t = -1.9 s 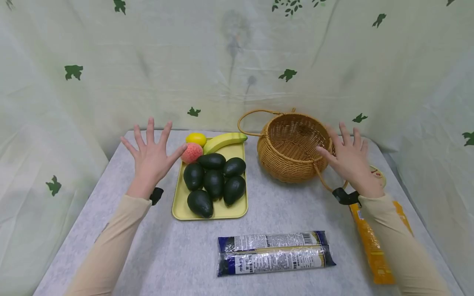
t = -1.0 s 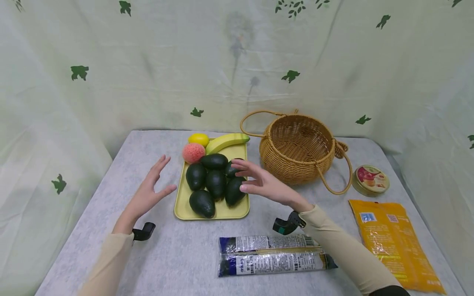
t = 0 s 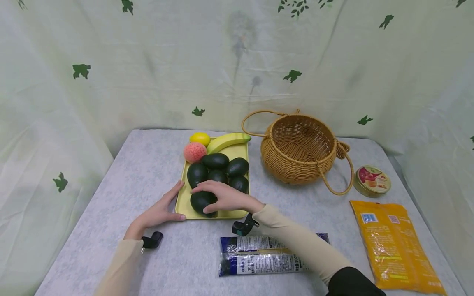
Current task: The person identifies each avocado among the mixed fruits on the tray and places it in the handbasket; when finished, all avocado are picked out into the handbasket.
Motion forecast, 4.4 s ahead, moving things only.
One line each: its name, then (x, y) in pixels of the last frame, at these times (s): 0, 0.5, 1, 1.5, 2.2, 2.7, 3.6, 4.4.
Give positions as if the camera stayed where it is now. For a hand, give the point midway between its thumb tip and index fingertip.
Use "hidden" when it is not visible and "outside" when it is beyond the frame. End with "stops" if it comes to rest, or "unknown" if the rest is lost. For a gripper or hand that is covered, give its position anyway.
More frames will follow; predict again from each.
dark green avocado: (203, 202) (200, 204) (204, 195) (233, 166) (287, 126) (304, 126) (293, 147) (293, 147)
right hand: (191, 202) (187, 210) (196, 194) (229, 162) (287, 123) (299, 122) (287, 129) (278, 131)

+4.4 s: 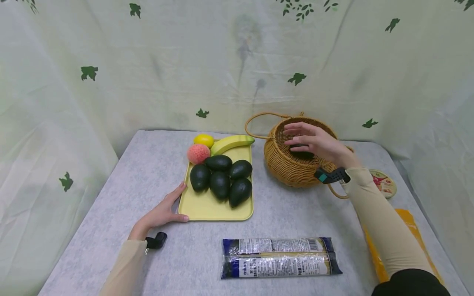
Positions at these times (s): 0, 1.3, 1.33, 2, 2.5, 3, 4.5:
dark green avocado: (240, 192) (240, 192) (240, 192) (239, 194) (241, 184) (258, 160) (297, 141)
right hand: (282, 133) (233, 191) (232, 192) (226, 195) (234, 182) (255, 156) (288, 135)

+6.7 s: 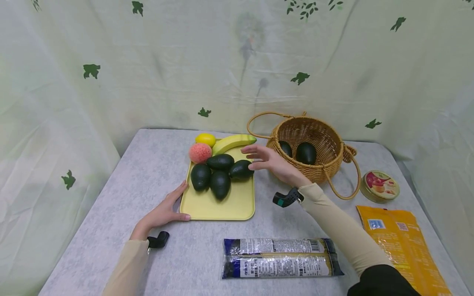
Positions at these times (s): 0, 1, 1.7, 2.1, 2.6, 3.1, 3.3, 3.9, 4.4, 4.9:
dark green avocado: (241, 169) (241, 169) (242, 169) (246, 159) (278, 144) (305, 142) (305, 146) (305, 151) hidden hidden
right hand: (239, 158) (231, 170) (233, 168) (237, 157) (270, 141) (297, 138) (296, 142) (294, 146) (292, 142) (267, 144)

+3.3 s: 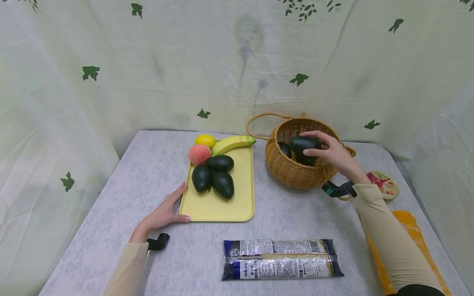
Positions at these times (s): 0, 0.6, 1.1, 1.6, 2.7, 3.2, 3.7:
right hand: (296, 142) (293, 147) (292, 143) (267, 145) (216, 180) (210, 186) (212, 188)

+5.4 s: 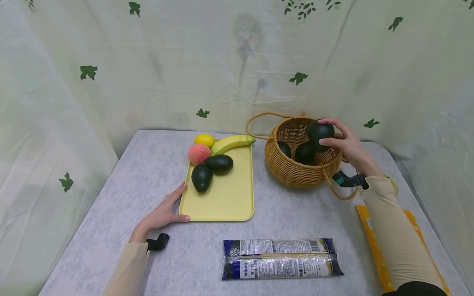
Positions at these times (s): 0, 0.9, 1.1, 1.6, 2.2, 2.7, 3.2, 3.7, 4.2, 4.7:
dark green avocado: (321, 136) (324, 147) (310, 159) stops
dark green avocado: (219, 164) (219, 164) (219, 164) (219, 164) (219, 164) (219, 164) (219, 164) (219, 165) (226, 161) (237, 148)
right hand: (311, 129) (313, 140) (310, 141) (297, 135) (250, 146) (220, 155) (212, 161) (210, 167) (215, 162) (226, 148)

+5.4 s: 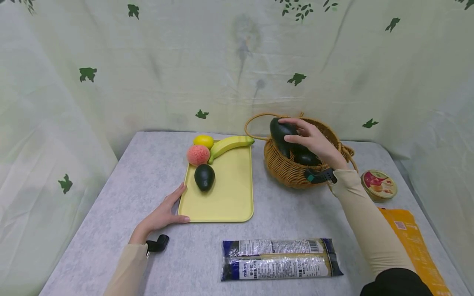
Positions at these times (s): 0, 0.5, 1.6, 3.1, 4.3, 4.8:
dark green avocado: (284, 132) (316, 134) (322, 152) stops
dark green avocado: (204, 178) (204, 178) (204, 178) (204, 178) (205, 180) (217, 165)
right hand: (275, 129) (306, 130) (309, 138) (216, 169) (191, 178) (205, 162)

